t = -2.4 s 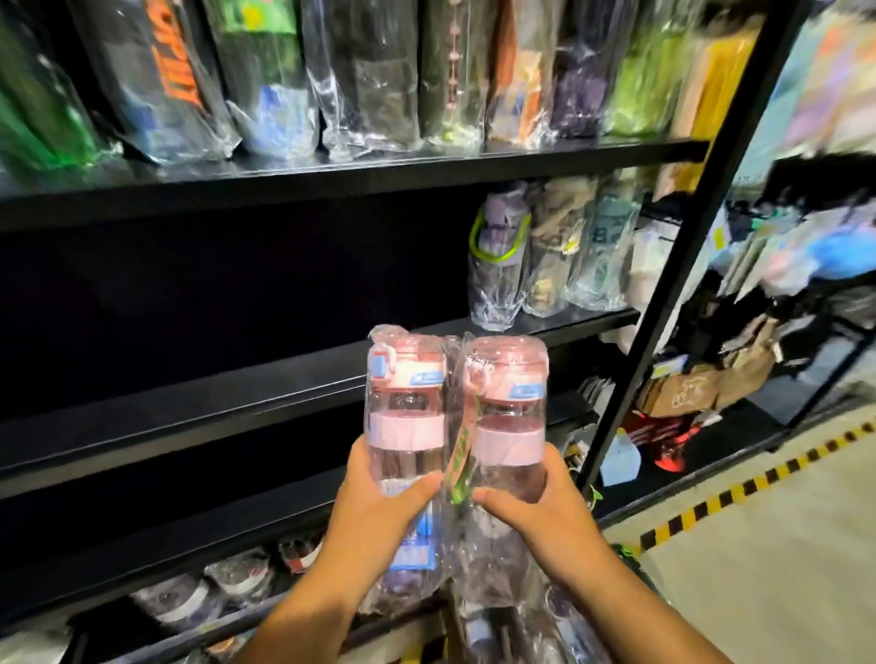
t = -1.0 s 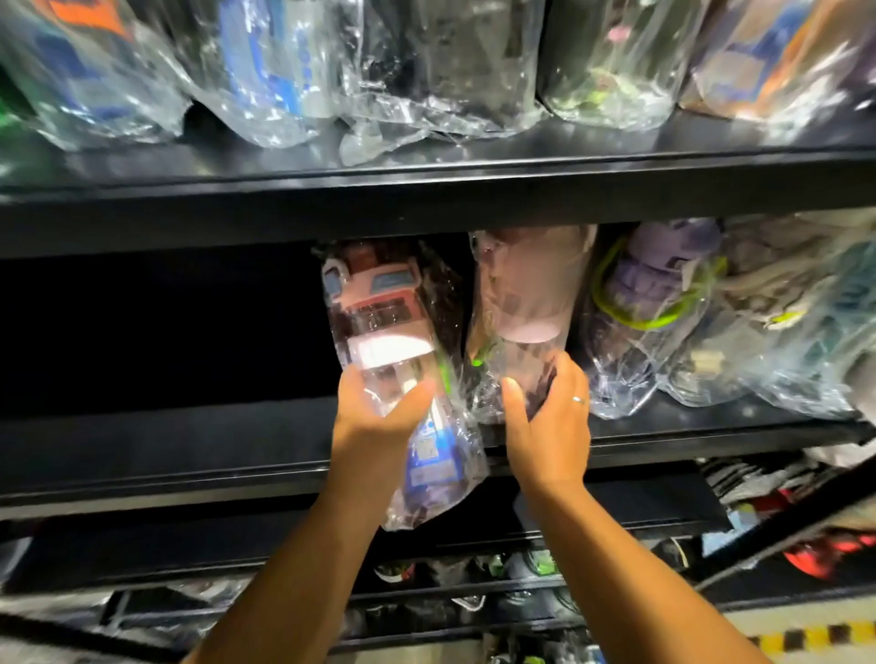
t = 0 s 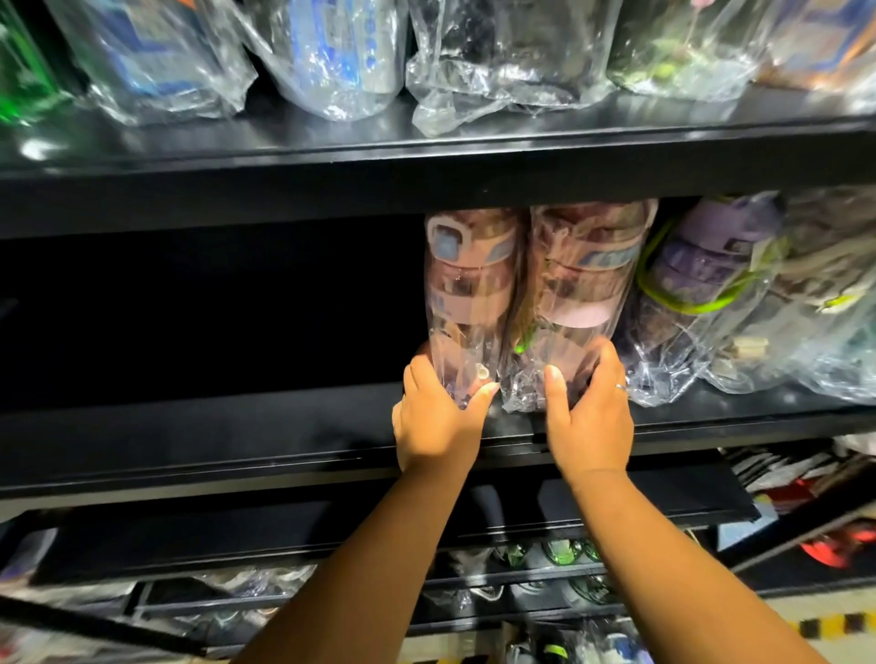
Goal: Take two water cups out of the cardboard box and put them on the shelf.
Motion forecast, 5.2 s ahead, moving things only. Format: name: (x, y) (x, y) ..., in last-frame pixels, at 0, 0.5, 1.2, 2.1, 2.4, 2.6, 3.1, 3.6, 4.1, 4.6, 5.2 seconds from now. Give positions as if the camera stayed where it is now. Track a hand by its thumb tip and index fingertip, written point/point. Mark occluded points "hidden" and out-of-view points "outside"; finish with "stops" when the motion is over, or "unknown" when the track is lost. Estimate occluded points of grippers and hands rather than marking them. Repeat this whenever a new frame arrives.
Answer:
pink-lidded wrapped water bottle: (469, 304) (472, 306) (465, 323) stops
left hand: (495, 382)/(444, 377) (491, 397)/(437, 364) outside outside outside outside outside outside outside outside outside
right hand: (550, 366)/(586, 345) (555, 377)/(610, 345) outside outside outside outside outside outside outside outside outside

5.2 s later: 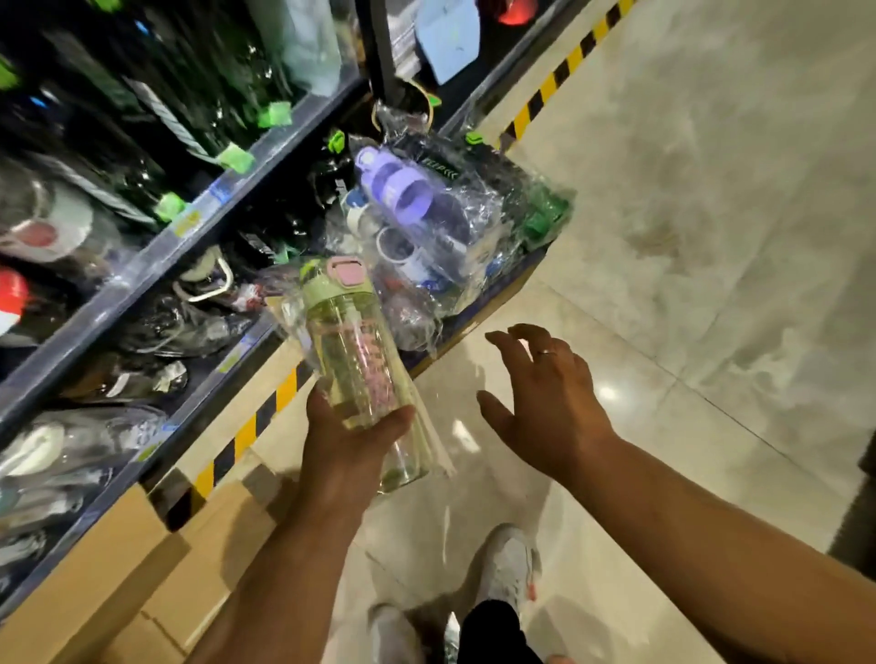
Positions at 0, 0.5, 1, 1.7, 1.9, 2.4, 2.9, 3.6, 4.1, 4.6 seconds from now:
light green MAKE IT bottle: (361, 370) (339, 231) (341, 227) outside outside hidden hidden hidden hidden hidden
purple Hi water bottle: (422, 215) (422, 215) (412, 214) (347, 1) outside hidden hidden hidden hidden hidden
left hand: (412, 405)/(339, 374) (377, 259)/(315, 247) (388, 257)/(334, 254) (269, 67)/(159, 80) outside unknown
right hand: (479, 391)/(492, 331) (394, 217)/(426, 164) (414, 239)/(431, 169) outside outside unknown

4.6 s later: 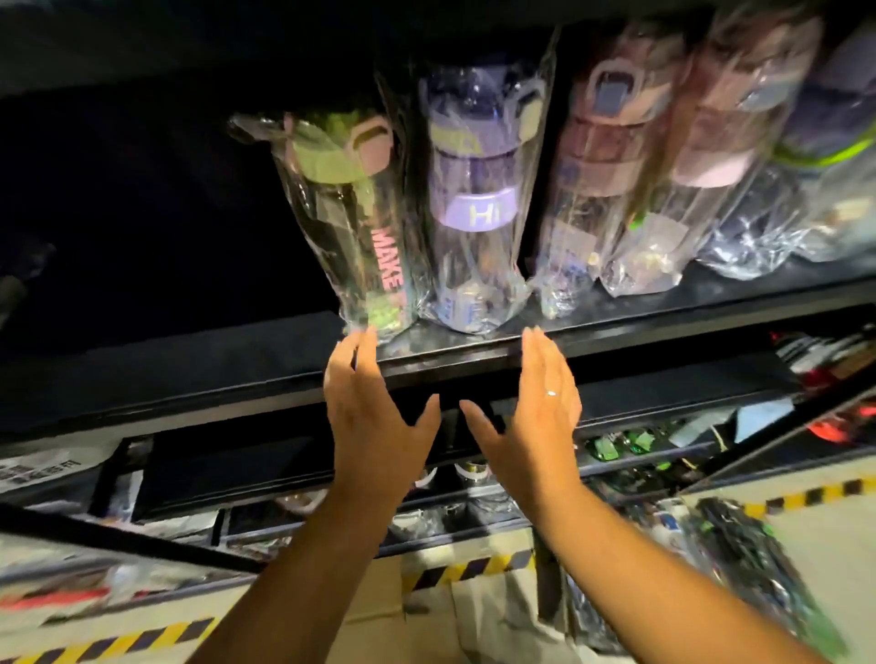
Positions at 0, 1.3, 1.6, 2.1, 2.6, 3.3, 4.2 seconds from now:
black bottle with KEEP strap: (753, 555) (753, 555) (753, 555) (756, 574) (682, 604) (694, 586) (635, 627)
dark teal water bottle: hidden (778, 555) (778, 555) (778, 555) (778, 555) (750, 556) (747, 627)
left hand: (439, 388)/(368, 327) (748, 605)/(709, 555) (742, 600)/(710, 558) (771, 562)/(717, 549) (704, 575)/(667, 565) (719, 569)/(684, 553) (675, 606)/(609, 568)
right hand: (465, 397)/(529, 325) (762, 591)/(797, 565) (752, 610)/(779, 569) (770, 624)/(781, 589) (738, 610)/(721, 588) (742, 577)/(779, 555) outside/(757, 611)

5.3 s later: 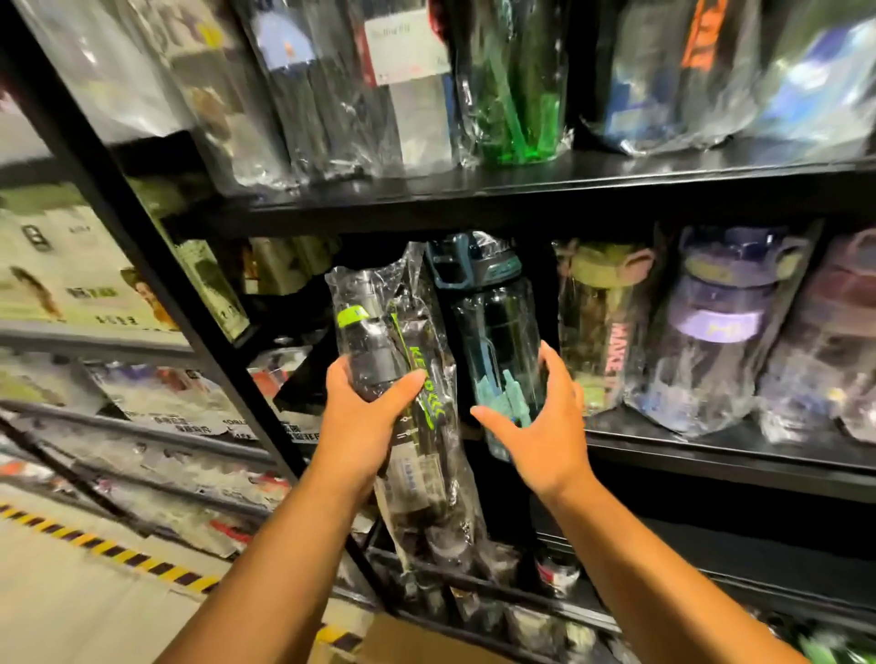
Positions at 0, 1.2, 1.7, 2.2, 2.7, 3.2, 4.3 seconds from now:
black bottle with KEEP strap: (394, 390) (427, 319) (447, 323) (460, 317) (460, 317) hidden hidden
dark teal water bottle: (495, 342) (523, 326) (522, 322) (518, 341) (518, 341) (518, 341) hidden
left hand: (420, 373)/(374, 353) (443, 335)/(401, 312) (456, 379)/(411, 345) (441, 407)/(409, 365) outside/(417, 630) outside outside
right hand: (476, 410)/(539, 342) (475, 376)/(554, 337) (476, 382)/(550, 339) (463, 421)/(521, 387) outside outside outside

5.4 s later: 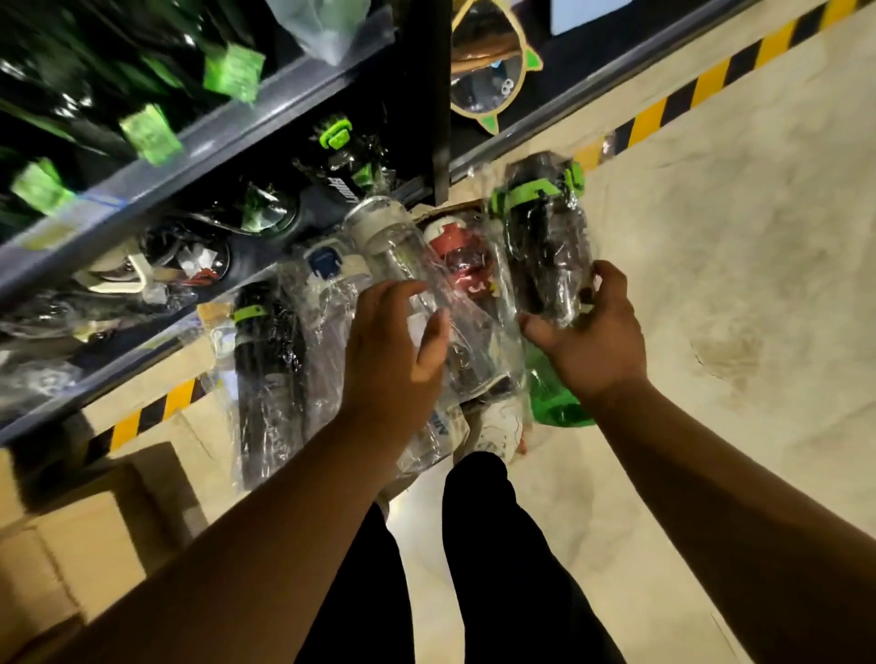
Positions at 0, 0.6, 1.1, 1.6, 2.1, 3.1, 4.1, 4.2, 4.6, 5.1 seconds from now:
black and green gradient bottle: (550, 288) (242, 390) (221, 429) outside hidden hidden hidden hidden hidden hidden
clear bottle with white and blue lid: (345, 322) (345, 322) (378, 331) (260, 450) hidden hidden hidden hidden hidden hidden
left hand: (448, 314)/(424, 292) (248, 349)/(244, 326) (217, 384)/(219, 355) outside unknown
right hand: (517, 319)/(584, 262) (321, 371)/(360, 334) (336, 363)/(411, 310) (110, 483)/(268, 400) unknown

